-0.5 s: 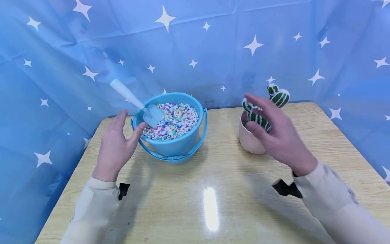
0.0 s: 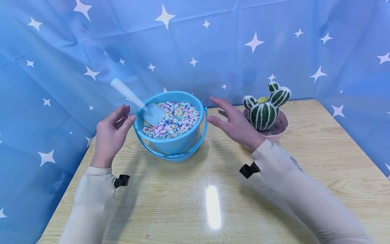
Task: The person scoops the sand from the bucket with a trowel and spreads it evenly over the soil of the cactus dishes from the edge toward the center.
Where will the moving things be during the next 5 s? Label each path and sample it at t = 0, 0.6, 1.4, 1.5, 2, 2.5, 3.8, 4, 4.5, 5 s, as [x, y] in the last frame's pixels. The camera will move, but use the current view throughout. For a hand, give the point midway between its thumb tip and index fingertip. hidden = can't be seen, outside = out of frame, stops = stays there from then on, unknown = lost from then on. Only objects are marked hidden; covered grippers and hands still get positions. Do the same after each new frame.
light blue trowel with white handle: [142, 106] [143, 105] [137, 96] [137, 96] [139, 112] [140, 115] [142, 113] [141, 113] [142, 113] [148, 107]
left hand: [134, 110] [127, 85] [128, 70] [128, 69] [127, 97] [127, 103] [124, 107] [123, 108] [123, 107] [126, 102]
right hand: [213, 107] [205, 110] [203, 111] [204, 111] [203, 111] [203, 111] [203, 111] [203, 111] [205, 111] [231, 118]

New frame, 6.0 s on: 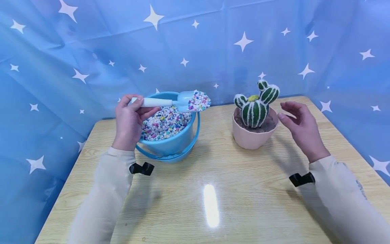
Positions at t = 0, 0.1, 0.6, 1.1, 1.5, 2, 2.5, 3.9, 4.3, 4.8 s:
light blue trowel with white handle: [171, 103] [174, 102] [186, 101] [194, 101] [199, 104] [205, 105] [207, 107] [208, 107] [209, 108] [210, 110]
left hand: [146, 97] [149, 96] [163, 94] [172, 93] [177, 94] [184, 95] [188, 95] [191, 94] [193, 93] [196, 93]
right hand: [287, 109] [283, 111] [276, 118] [274, 121] [273, 123] [273, 124] [271, 125] [269, 125] stops

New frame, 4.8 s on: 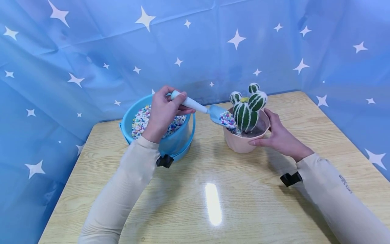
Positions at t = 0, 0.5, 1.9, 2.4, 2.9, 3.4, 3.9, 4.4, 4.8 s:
light blue trowel with white handle: [204, 109] [206, 109] [162, 93] [123, 94] [110, 97] [116, 103] [120, 111] [123, 115] [127, 117]
left hand: [189, 93] [193, 92] [141, 77] [103, 74] [102, 75] [104, 82] [103, 94] [105, 103] [108, 106]

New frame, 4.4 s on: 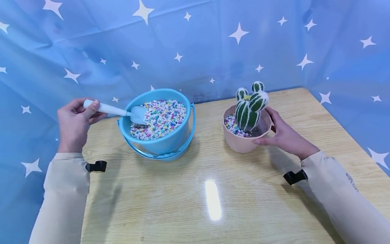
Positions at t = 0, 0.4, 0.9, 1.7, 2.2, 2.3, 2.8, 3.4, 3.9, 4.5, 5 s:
light blue trowel with white handle: [121, 113] [124, 114] [126, 114] [123, 112] [130, 104] [133, 102] [156, 98] [182, 99] [194, 101] [196, 103] [197, 104]
left hand: [102, 100] [105, 103] [105, 105] [100, 108] [104, 101] [107, 99] [129, 91] [157, 88] [172, 88] [175, 88] [177, 87]

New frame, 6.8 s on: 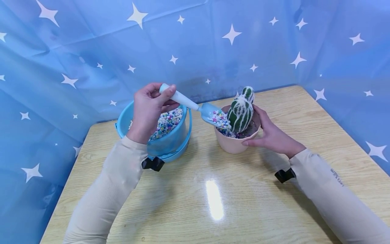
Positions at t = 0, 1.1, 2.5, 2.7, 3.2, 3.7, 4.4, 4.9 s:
light blue trowel with white handle: [195, 106] [199, 109] [109, 100] [107, 99] [111, 105] [113, 114] [119, 117] [123, 117]
left hand: [177, 86] [185, 85] [94, 78] [97, 73] [105, 81] [96, 95] [99, 105] [101, 110]

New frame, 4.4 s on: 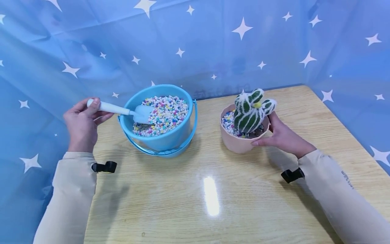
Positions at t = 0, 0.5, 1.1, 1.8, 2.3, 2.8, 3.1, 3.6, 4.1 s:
light blue trowel with white handle: [123, 111] [127, 111] [129, 107] [155, 98] [174, 98] [184, 99] [188, 101] [193, 102] [194, 103]
left hand: [103, 97] [105, 103] [104, 102] [126, 91] [146, 88] [158, 85] [164, 85] [170, 84] [172, 83]

